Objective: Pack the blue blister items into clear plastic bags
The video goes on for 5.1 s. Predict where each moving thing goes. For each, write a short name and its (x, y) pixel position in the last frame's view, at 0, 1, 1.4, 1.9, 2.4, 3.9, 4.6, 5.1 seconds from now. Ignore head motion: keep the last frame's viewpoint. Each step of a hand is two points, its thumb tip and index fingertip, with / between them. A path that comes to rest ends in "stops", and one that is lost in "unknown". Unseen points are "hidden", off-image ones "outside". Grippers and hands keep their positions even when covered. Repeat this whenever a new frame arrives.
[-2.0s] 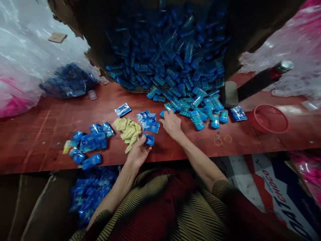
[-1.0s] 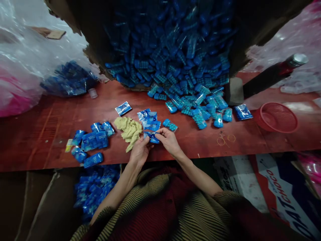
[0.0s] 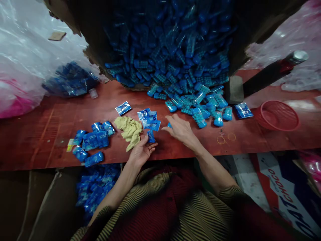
blue printed plastic sleeve: (151, 137) (152, 136) (152, 135) (153, 137) (152, 136) (152, 135) (160, 135) (159, 134)
blue blister container: (171, 125) (170, 126) (174, 124) (166, 129) (164, 134) (157, 142) (161, 141) (162, 140)
left hand: (148, 136)/(150, 137) (148, 134)/(151, 136) (147, 135)/(151, 138) (150, 135)/(152, 138) (149, 135)/(151, 136) (154, 137)/(157, 133) (159, 136)/(165, 138) (162, 138)/(164, 138)
right hand: (162, 127)/(164, 118) (165, 131)/(165, 120) (171, 121)/(170, 117) (172, 128)/(171, 120) (168, 136)/(169, 127) (158, 151)/(162, 129) (161, 153)/(159, 126) (162, 156)/(158, 125)

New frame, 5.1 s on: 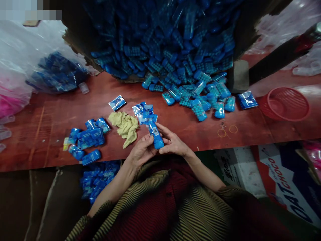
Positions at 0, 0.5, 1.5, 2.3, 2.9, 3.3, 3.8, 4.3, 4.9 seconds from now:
blue printed plastic sleeve: (154, 132) (154, 133) (151, 135) (150, 137) (148, 136) (102, 139) (78, 151) stops
blue blister container: (157, 138) (157, 139) (154, 137) (151, 138) (149, 137) (104, 140) (79, 153) stops
left hand: (157, 135)/(161, 135) (157, 138)/(161, 138) (157, 138)/(161, 138) (156, 141)/(160, 141) (152, 139)/(155, 136) (99, 139)/(111, 135) (127, 134)/(123, 126) (134, 131)/(130, 124) (143, 122)/(135, 113)

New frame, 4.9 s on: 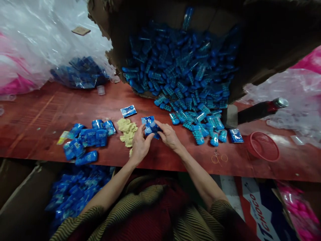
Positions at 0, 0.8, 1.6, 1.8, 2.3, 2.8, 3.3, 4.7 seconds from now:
blue printed plastic sleeve: (151, 130) (154, 136) (153, 141) (153, 142) (152, 144) (150, 143) (157, 145) (159, 146)
blue blister container: (199, 137) (199, 137) (199, 137) (199, 137) (196, 134) (193, 131) (200, 140) (200, 140)
left hand: (152, 133)/(146, 124) (157, 137)/(155, 136) (155, 142)/(153, 140) (155, 144)/(153, 143) (151, 144)/(148, 145) (149, 142)/(150, 146) (158, 143)/(154, 146) unknown
right hand: (158, 132)/(154, 122) (158, 135)/(158, 139) (155, 142)/(156, 142) (154, 145)/(155, 146) (189, 129)/(193, 125) (180, 131)/(179, 126) (164, 141)/(164, 134) (160, 146)/(160, 133)

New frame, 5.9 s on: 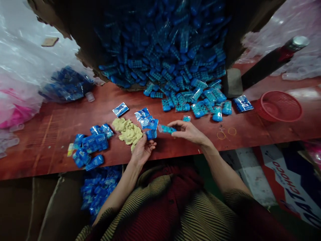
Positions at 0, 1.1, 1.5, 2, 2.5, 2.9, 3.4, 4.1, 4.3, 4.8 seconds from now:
blue printed plastic sleeve: (151, 134) (152, 136) (151, 134) (150, 134) (152, 133) (157, 137) (157, 136) (157, 138) stops
blue blister container: (168, 129) (164, 136) (160, 137) (158, 138) (159, 139) stops
left hand: (147, 132)/(149, 137) (148, 134)/(150, 137) (151, 133)/(151, 135) (153, 132)/(153, 133) (158, 138)/(160, 135) (163, 144)/(167, 141) (165, 142)/(168, 141) (158, 137)/(156, 136) (157, 136)/(156, 137) (161, 140)/(162, 136)
right hand: (170, 133)/(167, 126) (165, 140)/(161, 131) (162, 141)/(159, 133) (161, 143)/(157, 134) (162, 146)/(162, 124) (163, 152)/(157, 130) (162, 148)/(157, 131) (164, 146)/(162, 128) (162, 148)/(161, 128) (163, 151)/(161, 128)

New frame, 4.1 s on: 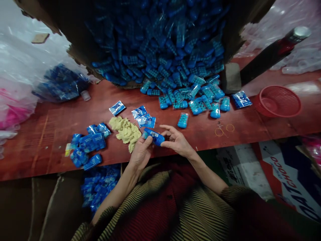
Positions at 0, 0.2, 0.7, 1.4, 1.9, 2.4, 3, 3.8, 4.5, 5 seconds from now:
left hand: (153, 136)/(152, 135) (153, 135)/(152, 135) (156, 138)/(158, 134) (156, 137)/(156, 135) (154, 135)/(157, 135) (145, 134)/(144, 134) (145, 132)/(145, 134) (154, 139)/(155, 138) (157, 139)/(157, 137) (158, 140)/(157, 138)
right hand: (160, 145)/(158, 127) (158, 147)/(157, 127) (159, 149)/(157, 126) (161, 141)/(153, 131) (159, 138)/(154, 129) (158, 141)/(157, 132) (159, 140)/(157, 132) (157, 152)/(152, 132) (160, 145)/(154, 132) (159, 142)/(153, 133)

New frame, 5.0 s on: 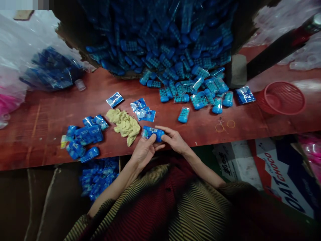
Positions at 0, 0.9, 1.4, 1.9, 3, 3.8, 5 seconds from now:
left hand: (158, 134)/(157, 132) (155, 131)/(158, 132) (148, 129)/(147, 129) (142, 125)/(143, 129) (155, 135)/(156, 134) (143, 130)/(144, 133) (152, 132)/(151, 133)
right hand: (159, 137)/(153, 127) (159, 134)/(154, 129) (159, 135)/(158, 128) (156, 137)/(156, 130) (158, 144)/(155, 128) (155, 142)/(155, 129) (156, 142)/(158, 130)

